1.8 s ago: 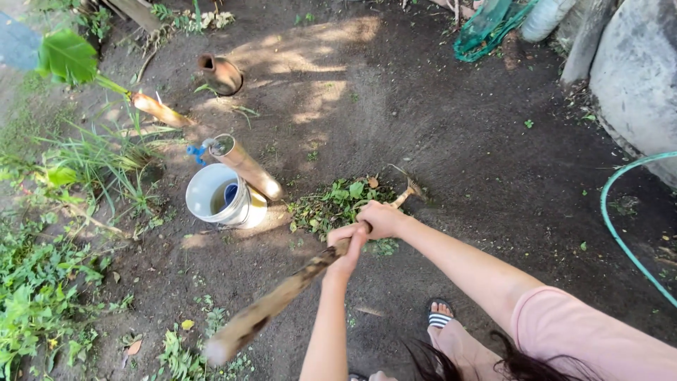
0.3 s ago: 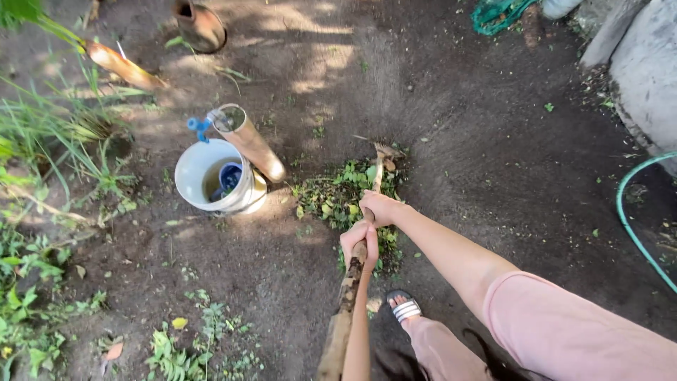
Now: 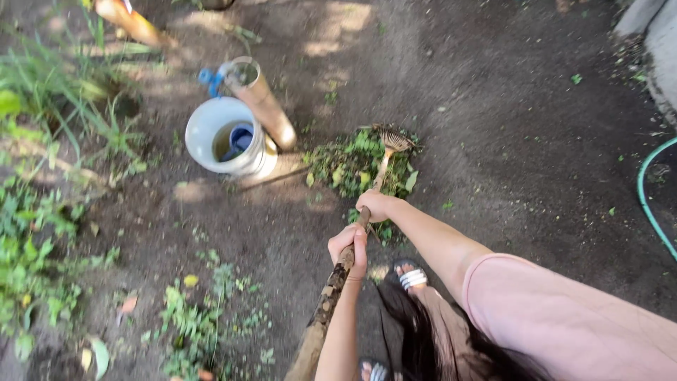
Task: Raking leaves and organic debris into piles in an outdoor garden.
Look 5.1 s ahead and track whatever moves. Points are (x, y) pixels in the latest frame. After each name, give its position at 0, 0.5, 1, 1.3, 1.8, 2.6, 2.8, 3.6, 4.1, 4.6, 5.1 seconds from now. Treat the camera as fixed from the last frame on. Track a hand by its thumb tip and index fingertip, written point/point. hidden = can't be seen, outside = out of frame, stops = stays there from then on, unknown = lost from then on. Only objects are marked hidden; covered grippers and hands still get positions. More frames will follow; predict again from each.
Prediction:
wooden-handled rake: (360, 225) (320, 343) (308, 231) (334, 217) (295, 303) (232, 282) (283, 204) outside (218, 353) (191, 328) (70, 308)
heap of green leaves and weeds: (360, 173) (362, 217) (363, 209) (363, 209) (359, 216) stops
left hand: (360, 230)/(361, 243) outside (307, 262)/(295, 272) (336, 220)/(334, 226) (288, 323)/(289, 330) (233, 269)/(235, 282) (282, 195)/(281, 203) outside (211, 356)/(213, 366) (159, 353)/(164, 366) (23, 334)/(28, 349)
right hand: (369, 218)/(370, 213) (341, 313)/(338, 315) (331, 215)/(333, 210) (342, 208)/(342, 199) (307, 292)/(311, 285) (261, 242)/(270, 239) (296, 177)/(298, 173) (238, 367)/(244, 366) (248, 302)/(252, 300) (217, 312)/(218, 312) (118, 286)/(116, 286)

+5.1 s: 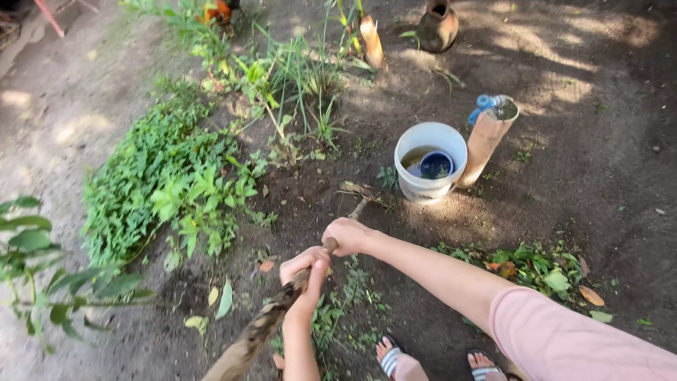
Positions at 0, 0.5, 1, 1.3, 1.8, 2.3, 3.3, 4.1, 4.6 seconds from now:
wooden-handled rake: (323, 252) (297, 199) (275, 171) (276, 151) (283, 165) (270, 137) (311, 169) (304, 246) (291, 214)
left hand: (324, 258)/(318, 272) (294, 194)/(287, 203) (279, 152)/(275, 159) (277, 128)/(273, 133) (279, 143)/(285, 147) (268, 121)/(272, 133) (307, 147)/(304, 155) (300, 235)/(303, 245) (292, 185)/(297, 195)
right hand: (336, 250)/(335, 249) (314, 198)/(314, 194) (287, 172)/(289, 167) (284, 149)/(288, 145) (279, 162)/(290, 158) (270, 136)/(278, 134) (317, 171)/(317, 171) (316, 246)/(316, 244) (296, 197)/(302, 196)

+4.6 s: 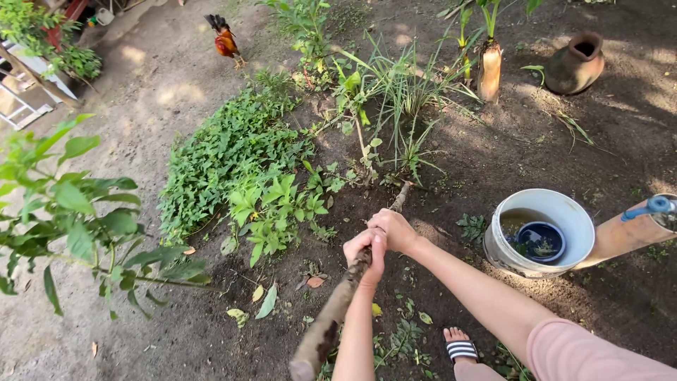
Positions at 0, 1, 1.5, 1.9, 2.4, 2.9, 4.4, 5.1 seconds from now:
wooden-handled rake: (364, 257) (364, 217) (356, 245) (372, 223) (376, 299) (327, 304) (341, 317) (268, 324)
left hand: (379, 232)/(381, 244) (369, 208)/(374, 219) (345, 245)/(350, 258) (364, 221)/(367, 238) (373, 308)/(371, 319) (333, 309)/(330, 320) (339, 319)/(336, 329) (255, 335)/(257, 351)
right hand: (370, 233)/(377, 234) (373, 214)/(378, 214) (366, 248)/(370, 249) (389, 224)/(390, 224) (382, 297)/(387, 294) (348, 292)/(349, 290) (347, 299)/(352, 293) (287, 308)/(289, 305)

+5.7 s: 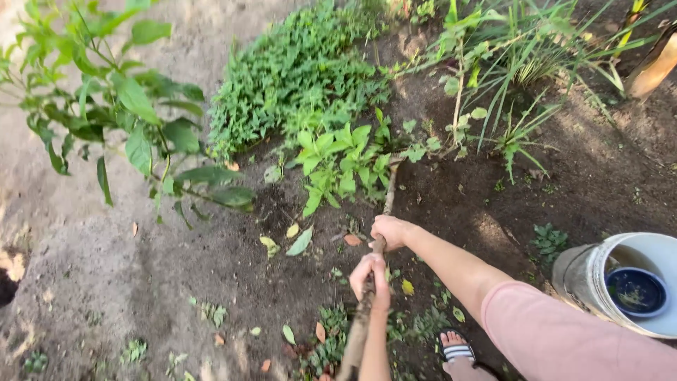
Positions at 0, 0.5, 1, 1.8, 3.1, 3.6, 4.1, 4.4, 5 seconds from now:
wooden-handled rake: (376, 256) (351, 268) (389, 273) (392, 283) (429, 354) (357, 355) (362, 357) outside (373, 369)
left hand: (382, 262)/(387, 269) (344, 286)/(347, 304) (399, 279)/(395, 291) (404, 299)/(402, 315) outside outside (353, 379)/outside outside outside
right hand: (372, 249)/(384, 241) (357, 260)/(362, 261) (383, 261)/(394, 258) (384, 265)/(392, 260) (423, 325)/(433, 322) (362, 330)/(370, 324) (375, 335)/(382, 333) outside (370, 337)/(381, 334)

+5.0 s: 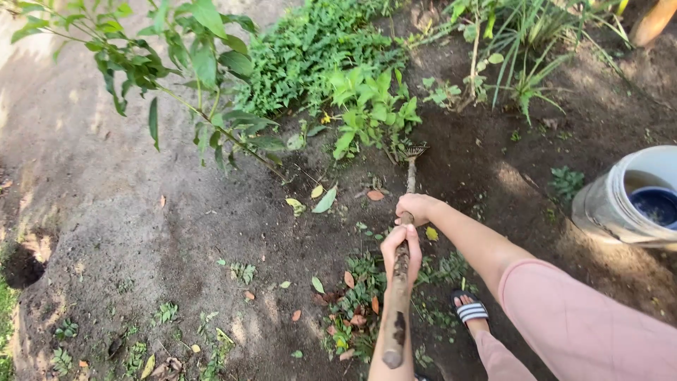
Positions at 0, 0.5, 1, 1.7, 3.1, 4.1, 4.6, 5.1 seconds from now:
wooden-handled rake: (405, 228) (357, 262) (327, 238) (218, 322) (206, 171) (228, 267) (209, 265) (305, 191)
left hand: (411, 224)/(409, 239) (342, 266)/(349, 286) (332, 237)/(339, 246) (175, 330)/(176, 352) (186, 169)/(188, 181) (212, 279)/(210, 290) (184, 280)/(182, 290) (299, 193)/(295, 204)
right hand: (398, 220)/(408, 215) (365, 258)/(374, 258) (336, 228)/(342, 226) (241, 309)/(255, 307) (218, 178)/(225, 175) (241, 270)/(246, 259) (232, 248)/(237, 240) (315, 185)/(321, 184)

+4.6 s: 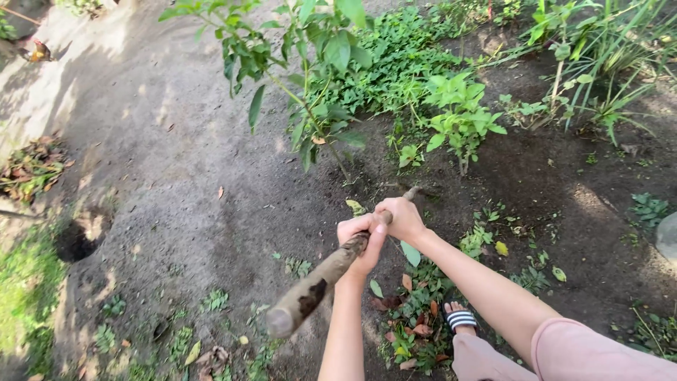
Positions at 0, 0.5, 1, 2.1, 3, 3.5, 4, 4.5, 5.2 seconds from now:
wooden-handled rake: (373, 226) (421, 183) (379, 230) (365, 258) (435, 231) (351, 304) (406, 238) (437, 272) (446, 213)
green sprigs and brown leaves: (428, 307) (428, 307) (428, 307) (428, 307) (455, 261) (408, 327) (462, 312) stops
left hand: (385, 225)/(376, 237) (431, 178)/(428, 188) (373, 227)/(368, 240) (366, 259)/(368, 271) (453, 221)/(454, 228) (340, 316)/(335, 321) (408, 239)/(401, 249) (440, 282)/(439, 286) (484, 222)/(477, 223)
right hand: (375, 221)/(378, 214) (419, 182)/(425, 182) (386, 237)/(393, 232) (371, 259)/(376, 258) (452, 232)/(458, 231) (359, 316)/(361, 311) (414, 244)/(423, 245) (435, 276)/(440, 276) (466, 221)/(474, 219)

